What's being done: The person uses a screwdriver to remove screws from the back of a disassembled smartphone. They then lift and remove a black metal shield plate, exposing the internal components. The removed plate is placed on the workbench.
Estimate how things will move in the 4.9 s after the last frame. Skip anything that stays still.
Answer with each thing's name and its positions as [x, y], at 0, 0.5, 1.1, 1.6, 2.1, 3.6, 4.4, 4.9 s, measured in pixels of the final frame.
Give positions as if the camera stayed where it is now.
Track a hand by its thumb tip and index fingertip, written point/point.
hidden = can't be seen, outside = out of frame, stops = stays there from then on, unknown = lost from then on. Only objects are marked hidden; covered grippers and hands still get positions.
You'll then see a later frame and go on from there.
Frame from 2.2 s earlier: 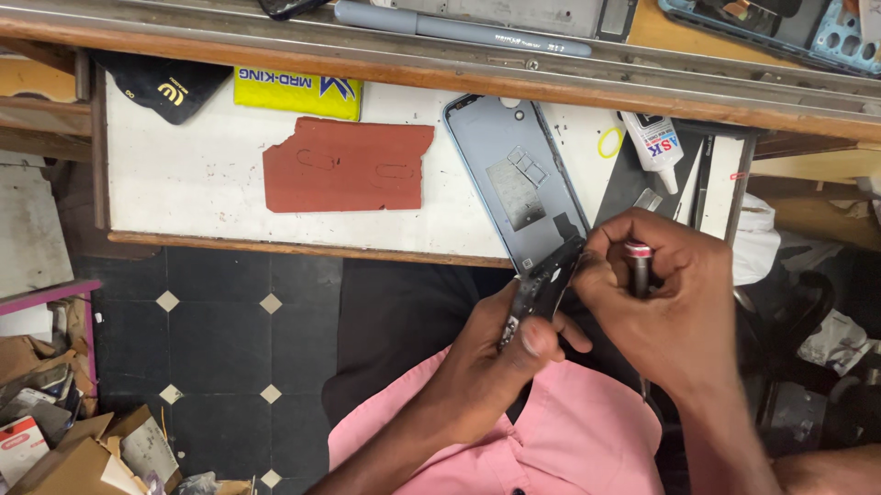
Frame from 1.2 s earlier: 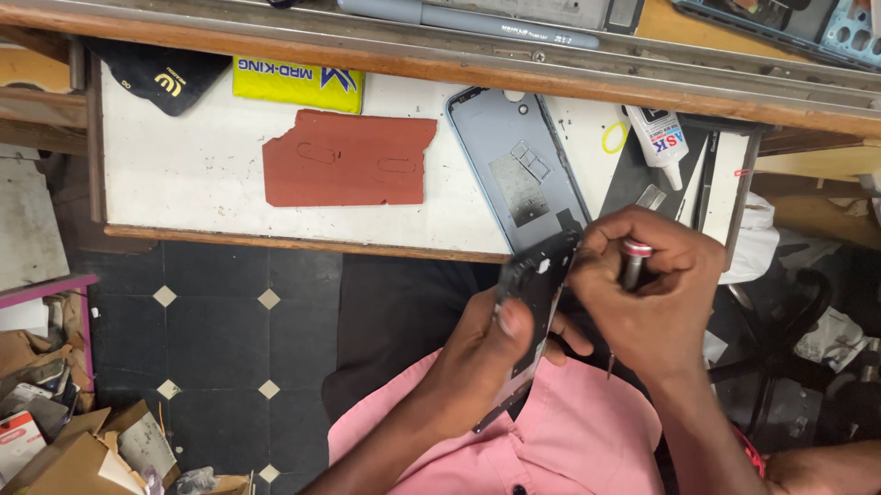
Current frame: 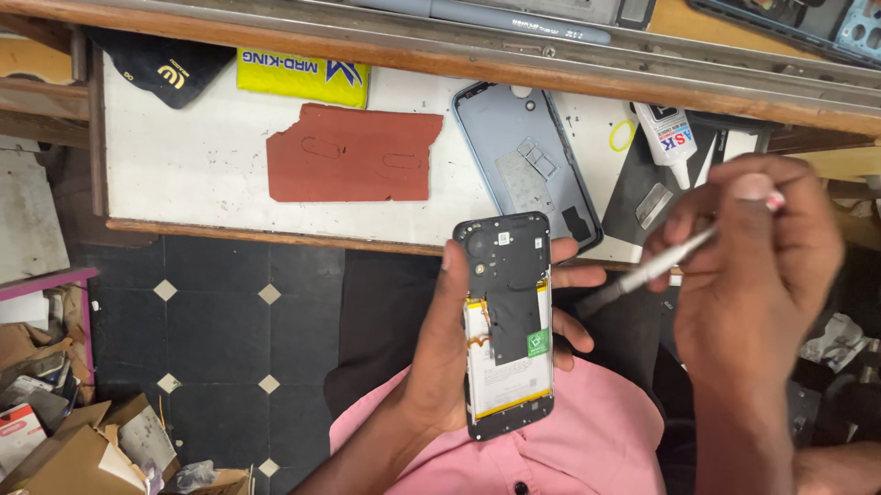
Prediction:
black smartphone with exposed battery: [507, 326] [508, 329] [509, 327] [503, 319] [510, 295] [520, 314] [514, 324] [515, 328]
silver precision screwdriver with red cap: [674, 256] [670, 252] [662, 252] [658, 242] [641, 228] [675, 229] [660, 237] [672, 222]
left hand: [438, 243]/[570, 244] [430, 242]/[572, 247] [444, 248]/[564, 243] [432, 250]/[550, 228] [438, 222]/[555, 203] [458, 252]/[570, 226] [448, 263]/[570, 238] [449, 259]/[568, 239]
right hand: [729, 197]/[715, 195] [716, 257]/[746, 250] [708, 256]/[737, 248] [695, 230]/[723, 232] [667, 216]/[688, 217] [719, 220]/[737, 219] [646, 235]/[704, 197] [667, 227]/[729, 172]

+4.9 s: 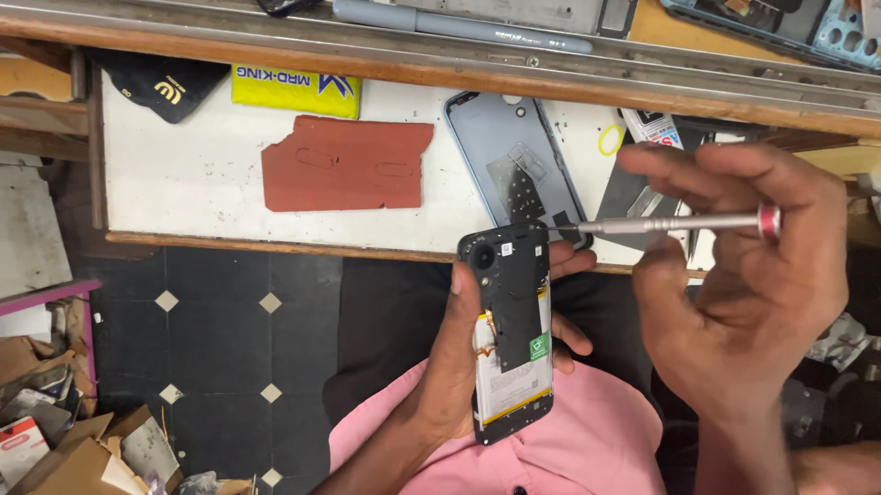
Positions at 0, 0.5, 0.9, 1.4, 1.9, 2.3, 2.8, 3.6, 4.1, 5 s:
silver precision screwdriver with red cap: [661, 224] [667, 231] [664, 238] [661, 254] [659, 251] [654, 226] [650, 223] [653, 227] [658, 228] [669, 231]
left hand: [443, 264]/[562, 242] [445, 263]/[566, 244] [440, 264]/[563, 245] [425, 248]/[570, 248] [431, 256]/[565, 248] [459, 278]/[552, 234] [456, 272]/[552, 241] stops
right hand: [657, 229]/[714, 174] [663, 204]/[728, 188] [656, 215]/[723, 205] [655, 231]/[722, 223] [642, 226]/[714, 217] [646, 227]/[714, 178] [654, 217]/[714, 158] [656, 208]/[718, 180] [667, 208]/[728, 183] [681, 205]/[736, 189]

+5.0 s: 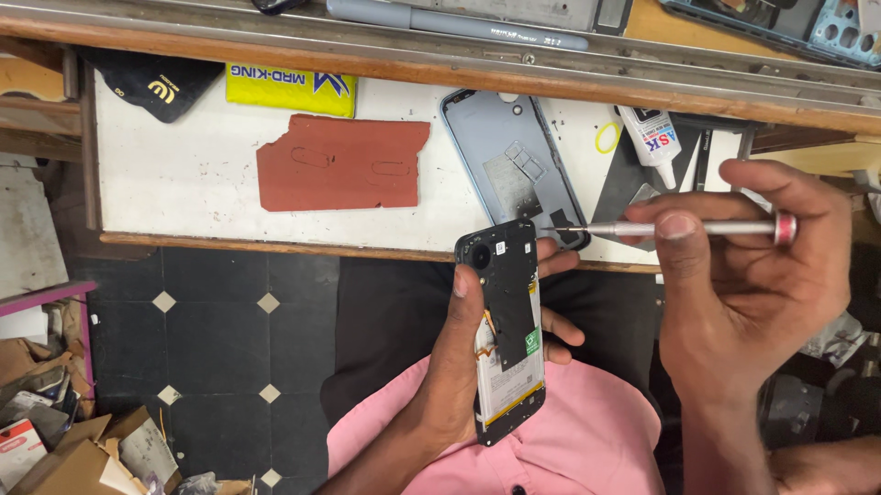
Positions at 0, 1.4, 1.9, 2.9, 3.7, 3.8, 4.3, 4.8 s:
black smartphone with exposed battery: [507, 331] [506, 299] [519, 311] [517, 329] stops
silver precision screwdriver with red cap: [666, 228] [637, 218] [670, 247] [655, 241] [656, 235] [652, 238] [657, 244] [649, 244]
left hand: [450, 267]/[550, 241] [434, 234]/[541, 202] [439, 246]/[568, 231] [445, 261]/[564, 246] [457, 260]/[568, 245] stops
right hand: [678, 203]/[733, 186] [637, 205]/[688, 173] [675, 226]/[741, 210] [628, 236]/[692, 180] [642, 228]/[718, 155] [635, 237]/[706, 166] [646, 228]/[716, 181] [636, 235]/[704, 188]

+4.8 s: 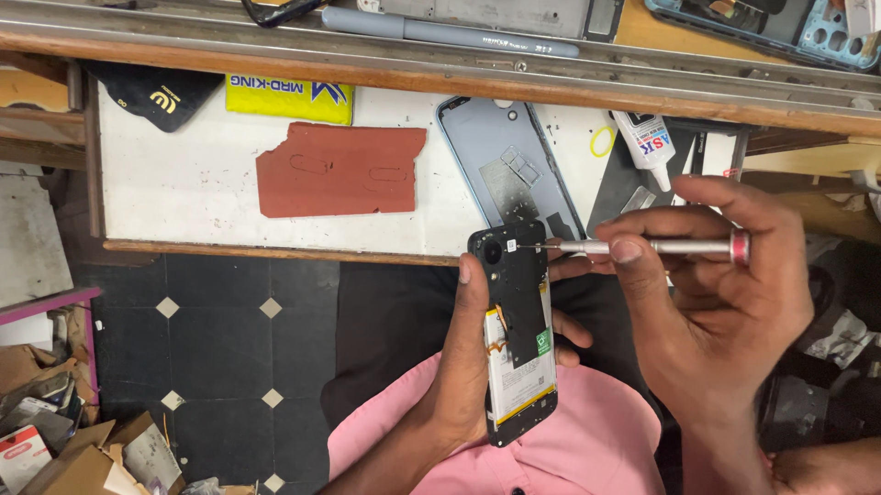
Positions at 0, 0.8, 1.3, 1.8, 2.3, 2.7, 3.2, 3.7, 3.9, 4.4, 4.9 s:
silver precision screwdriver with red cap: [644, 246] [652, 250] [632, 255] [620, 260] [631, 245] [624, 250] [628, 261] [618, 249] [609, 250] [621, 253] [635, 244]
left hand: [449, 262]/[563, 245] [451, 263]/[563, 248] [454, 264]/[567, 251] [453, 267]/[565, 263] [455, 259]/[567, 261] [458, 258]/[566, 260] [450, 263]/[568, 258] [448, 264]/[560, 262] [441, 262]/[551, 257] [447, 264]/[556, 261] [448, 262]/[564, 258]
right hand: [631, 238]/[697, 190] [639, 237]/[707, 190] [623, 243]/[689, 197] [606, 255]/[657, 236] [626, 244]/[686, 185] [621, 248]/[673, 206] [623, 243]/[683, 231] [597, 253]/[661, 188] [608, 258]/[656, 185] [617, 262]/[664, 202] [633, 234]/[693, 198]

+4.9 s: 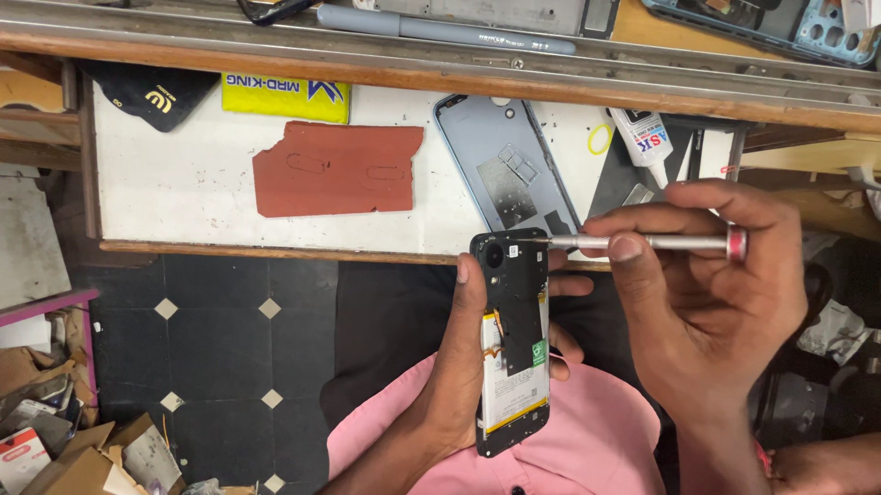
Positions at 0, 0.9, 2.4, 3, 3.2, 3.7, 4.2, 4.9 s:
silver precision screwdriver with red cap: [633, 242] [668, 239] [681, 240] [654, 269] [653, 268] [647, 249] [639, 255] [633, 255]
left hand: [447, 261]/[562, 256] [468, 268]/[569, 263] [452, 267]/[564, 260] [462, 281]/[567, 267] [470, 281]/[567, 266] [464, 273]/[560, 266] [470, 270]/[563, 270] [468, 274]/[558, 278]
right hand: [631, 232]/[691, 195] [631, 229]/[674, 191] [752, 216]/[786, 204] [709, 269]/[766, 268] [689, 255]/[757, 255] [624, 250]/[696, 215] [639, 261]/[701, 220] [631, 261]/[687, 222]

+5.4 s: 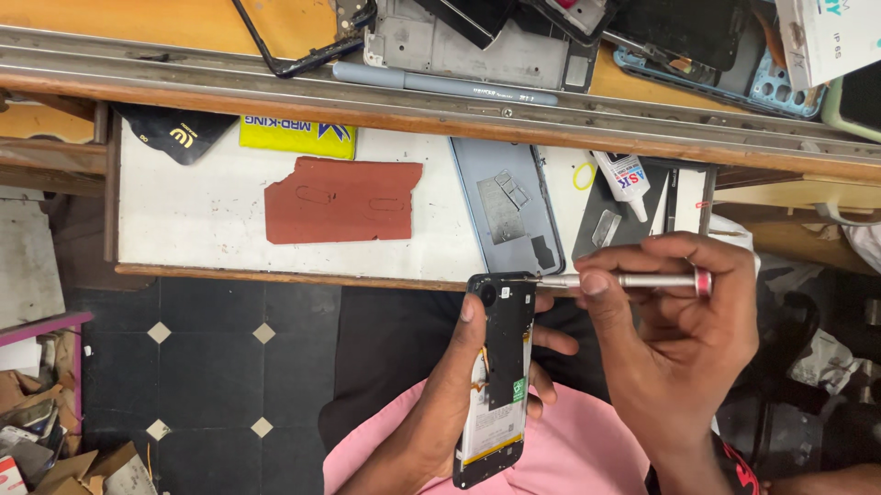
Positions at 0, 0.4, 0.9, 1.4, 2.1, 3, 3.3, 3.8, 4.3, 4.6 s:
silver precision screwdriver with red cap: [613, 281] [613, 299] [587, 308] [573, 319] [605, 316] [607, 308] [604, 305] [635, 284] [628, 261] [625, 259]
left hand: [456, 297]/[545, 302] [439, 285]/[548, 309] [437, 296]/[555, 329] [432, 306]/[540, 339] [450, 305]/[553, 314] [452, 300]/[566, 351] [451, 300]/[559, 327] [447, 298]/[548, 303] [443, 300]/[548, 298] [434, 299]/[542, 294]
right hand: [598, 275]/[658, 245] [610, 293]/[663, 267] [588, 309]/[636, 281] [564, 326]/[610, 306] [601, 317]/[656, 277] [603, 308]/[658, 273] [610, 301]/[651, 272] [635, 275]/[692, 264] [628, 254]/[674, 236] [612, 251]/[649, 242]

